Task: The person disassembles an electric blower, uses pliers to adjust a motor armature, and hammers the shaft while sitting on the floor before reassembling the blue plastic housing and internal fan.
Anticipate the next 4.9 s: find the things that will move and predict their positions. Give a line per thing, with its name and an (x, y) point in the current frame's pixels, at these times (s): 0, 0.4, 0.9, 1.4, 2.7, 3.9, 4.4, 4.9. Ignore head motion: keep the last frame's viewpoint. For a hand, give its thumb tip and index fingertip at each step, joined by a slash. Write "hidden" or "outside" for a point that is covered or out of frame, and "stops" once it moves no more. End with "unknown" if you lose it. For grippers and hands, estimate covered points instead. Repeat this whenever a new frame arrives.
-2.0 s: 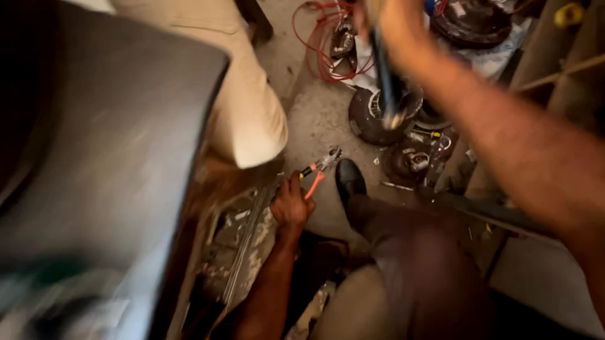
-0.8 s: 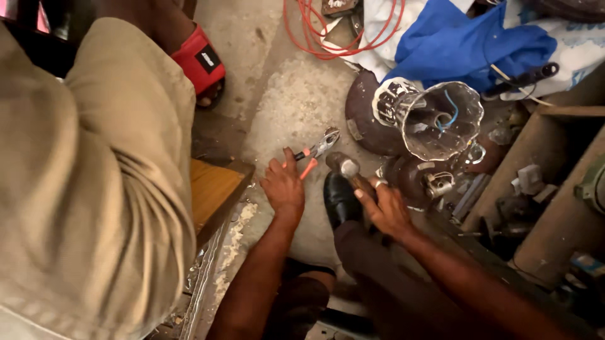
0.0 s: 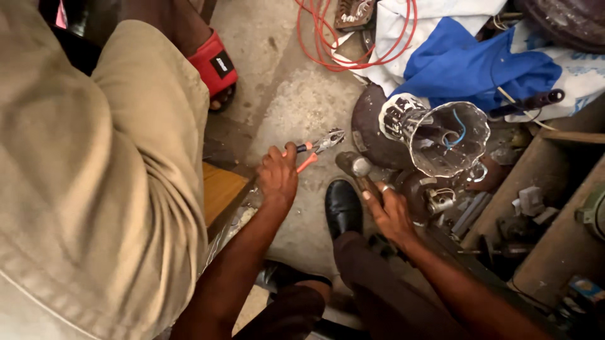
hammer with black-wrapped wooden handle: (372, 193) (361, 173) (356, 174) (352, 167) outside hidden hidden hidden
right hand: (367, 196)/(377, 184) (357, 175)/(368, 163) (353, 180)/(363, 170) (355, 169)/(365, 166) unknown

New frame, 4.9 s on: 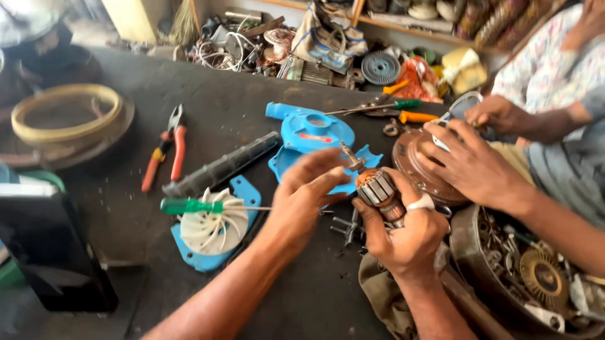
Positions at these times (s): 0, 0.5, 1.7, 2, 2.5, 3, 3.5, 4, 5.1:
copper-wound motor armature: (375, 188) (379, 188) (330, 226) (331, 230) (334, 223) (337, 221) (338, 220) (338, 214) (322, 205)
left hand: (336, 168)/(337, 151) (348, 162)/(376, 151) (292, 198)/(315, 187) (295, 232)/(320, 196) (301, 223)/(319, 194) (303, 223)/(312, 193) (308, 224)/(313, 187) (307, 217)/(318, 185) (306, 202)/(317, 185)
right hand: (442, 171)/(417, 149) (439, 178)/(417, 155) (447, 170)/(418, 147) (446, 167)/(423, 151) (446, 167)/(419, 144) (449, 166)/(422, 142) (450, 161)/(423, 144) (449, 156)/(418, 137) (349, 208)/(318, 205)

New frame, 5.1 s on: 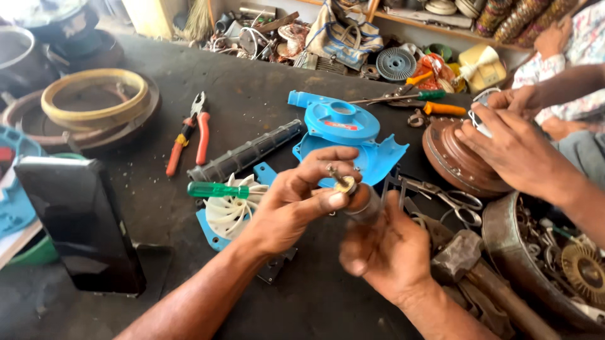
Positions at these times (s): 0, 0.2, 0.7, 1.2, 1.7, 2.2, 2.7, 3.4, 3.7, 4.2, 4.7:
copper-wound motor armature: (360, 201) (360, 204) (349, 191) (338, 206) (352, 223) (398, 244) (400, 236) (359, 229) (354, 230) stops
small metal washer: hidden hidden hidden hidden hidden (409, 208) (403, 205) (376, 220) (375, 219) (377, 223) (380, 224)
left hand: (344, 199)/(354, 180) (350, 204)/(361, 186) (347, 200)/(353, 178) (341, 222)/(350, 200) (352, 242)/(361, 217) (400, 255)/(409, 235) (397, 251)/(406, 228) (368, 244)/(372, 222) (364, 243)/(364, 221) (365, 245)/(366, 222) (356, 260)/(363, 221)
right hand: (390, 203)/(354, 202) (396, 210)/(345, 204) (407, 173)/(376, 170) (348, 223)/(361, 210) (359, 231)/(369, 216) (415, 212)/(415, 206) (413, 207)/(408, 200) (389, 221)/(382, 213) (389, 227)/(379, 213) stops

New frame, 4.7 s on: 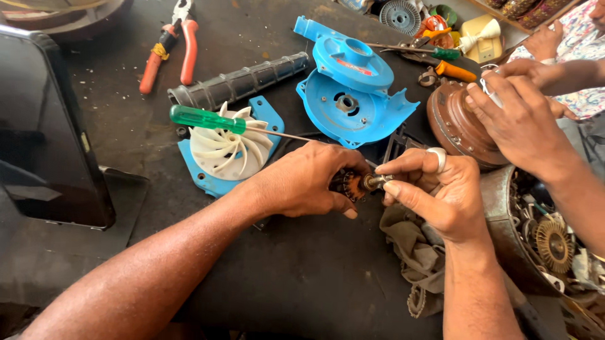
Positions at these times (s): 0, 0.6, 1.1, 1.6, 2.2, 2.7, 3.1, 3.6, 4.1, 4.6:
small metal washer: (383, 180) (370, 182) (367, 180) (366, 182) (372, 193) (370, 180) (370, 179) (368, 181) hidden hidden
left hand: (351, 217)/(362, 175) (349, 220)/(360, 175) (351, 220)/(361, 173) (350, 221)/(361, 172) (365, 176)/(368, 185) (363, 167)/(365, 171) (364, 166)/(364, 171) (363, 169)/(362, 173) (363, 170)/(360, 175) (348, 199)/(356, 167)
right hand: (391, 187)/(385, 172) (379, 191)/(375, 175) (385, 188)/(382, 163) (381, 187)/(376, 171) (383, 181)/(373, 171) (389, 175)/(374, 167) (386, 174)/(373, 166) (381, 178)/(369, 167) (376, 175)/(365, 167) (439, 146)/(440, 137)

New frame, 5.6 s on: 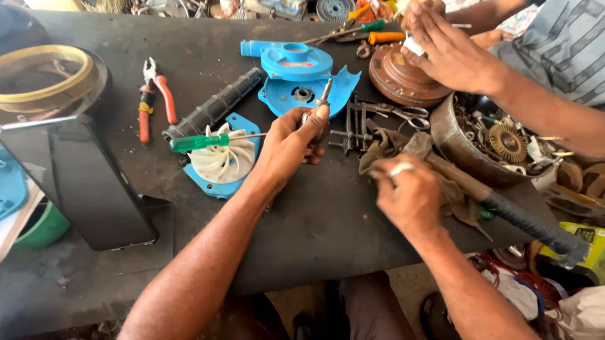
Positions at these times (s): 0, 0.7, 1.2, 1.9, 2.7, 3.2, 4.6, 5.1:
copper-wound motor armature: (310, 125) (270, 106) (258, 105) (250, 106) (276, 110) (293, 126) (269, 107) (274, 115)
open blue blower housing half: (302, 95) (302, 95) (302, 95) (302, 95) (351, 131) (347, 165) (315, 127) (308, 142)
olive-brown rag: (421, 175) (416, 191) (434, 193) (414, 191) (414, 191) (424, 172) (421, 187) (421, 187)
left hand: (325, 112)/(326, 125) (262, 79)/(281, 97) (243, 73)/(268, 89) (259, 76)/(263, 88) (303, 117)/(285, 110) (305, 142)/(292, 123) (274, 116)/(271, 94) (265, 127)/(276, 101)
right hand: (376, 173)/(376, 167) (351, 202)/(348, 168) (402, 199)/(397, 184) (377, 154)/(375, 134) (379, 168)/(372, 163) (407, 187)/(410, 168) (346, 148)/(346, 131) (321, 179)/(320, 155)

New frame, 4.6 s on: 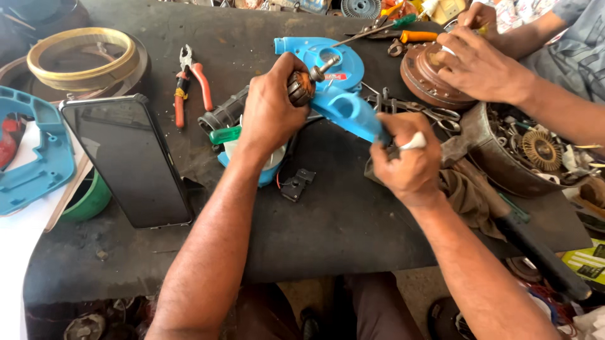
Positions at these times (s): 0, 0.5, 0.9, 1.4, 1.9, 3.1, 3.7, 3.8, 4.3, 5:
copper-wound motor armature: (299, 88) (302, 97) (302, 93) (285, 73) (290, 82) (353, 134) (353, 137) (354, 138) (336, 138) (339, 131)
open blue blower housing half: (346, 111) (337, 128) (337, 130) (338, 127) (415, 96) (397, 179) (397, 179) (397, 179) (382, 180) (390, 171)
olive-brown rag: (458, 194) (458, 194) (458, 194) (458, 194) (458, 194) (458, 194) (448, 187) (445, 183) (440, 168) (466, 145)
left hand: (303, 98)/(302, 74) (292, 109)/(306, 82) (292, 108)/(300, 81) (293, 89)/(284, 63) (302, 96)/(289, 72) (363, 150)/(353, 130) (365, 153)/(356, 134) (364, 155)/(355, 135) (348, 153)/(340, 135) (350, 150)/(344, 129)
right hand: (377, 136)/(381, 118) (347, 166)/(350, 141) (353, 170)/(360, 126) (360, 171)/(365, 125) (424, 145)/(439, 107) (504, 154)/(504, 153) (435, 175)/(436, 176) (414, 178)/(413, 176) (397, 196)/(384, 188) (467, 155)/(453, 153)

